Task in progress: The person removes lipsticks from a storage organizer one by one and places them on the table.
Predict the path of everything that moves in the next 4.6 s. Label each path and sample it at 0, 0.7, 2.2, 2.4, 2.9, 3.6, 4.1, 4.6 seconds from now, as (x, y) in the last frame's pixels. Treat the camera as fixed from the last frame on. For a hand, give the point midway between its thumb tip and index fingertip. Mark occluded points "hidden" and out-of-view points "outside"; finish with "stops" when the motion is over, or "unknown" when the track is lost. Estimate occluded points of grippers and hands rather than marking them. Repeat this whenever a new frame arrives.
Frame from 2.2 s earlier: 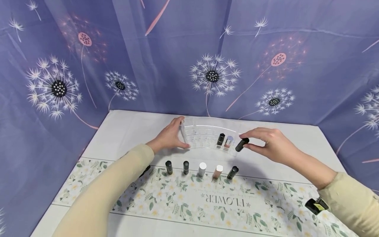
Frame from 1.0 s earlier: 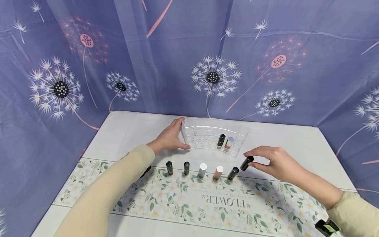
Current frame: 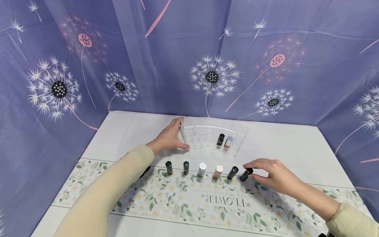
right hand: (249, 172) (250, 173) (243, 145) (239, 141) (229, 134) (224, 134) (222, 136) (222, 137)

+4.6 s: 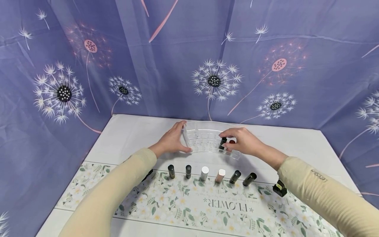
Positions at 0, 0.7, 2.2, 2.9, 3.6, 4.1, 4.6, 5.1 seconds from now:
black lipstick tube with thin band: (223, 144) (223, 143) (232, 144) (245, 152) (254, 163) (261, 172) (264, 178) (264, 181)
right hand: (224, 140) (224, 139) (235, 139) (249, 148) (257, 160) (263, 169) (268, 175) (268, 179)

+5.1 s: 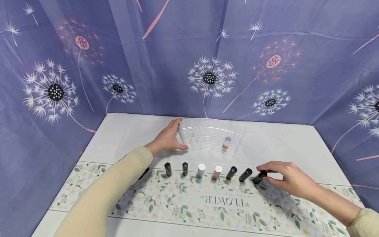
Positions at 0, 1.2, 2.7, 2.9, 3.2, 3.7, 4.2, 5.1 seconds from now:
right hand: (264, 174) (263, 176) (255, 157) (251, 155) (246, 148) (238, 141) (232, 138) (228, 140)

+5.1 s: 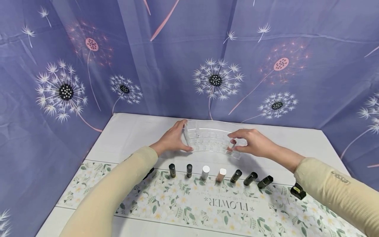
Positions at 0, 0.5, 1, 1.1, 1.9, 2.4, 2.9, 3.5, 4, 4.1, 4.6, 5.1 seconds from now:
pink lipstick with shiny metallic cap: (231, 146) (231, 146) (231, 146) (231, 146) (236, 142) (246, 144) (256, 149) (268, 159) (276, 168) (278, 170) (284, 179) (286, 184)
right hand: (233, 142) (233, 143) (233, 142) (233, 142) (239, 138) (248, 140) (259, 145) (271, 155) (278, 164) (280, 166) (286, 175) (288, 182)

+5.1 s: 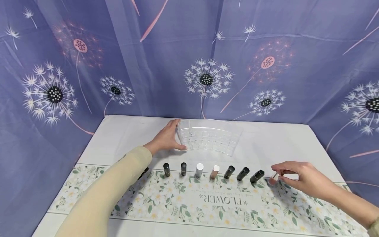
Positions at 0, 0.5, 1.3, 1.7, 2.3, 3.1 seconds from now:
right hand: (277, 175) (278, 177) (278, 178) (278, 178) (277, 179) (277, 167)

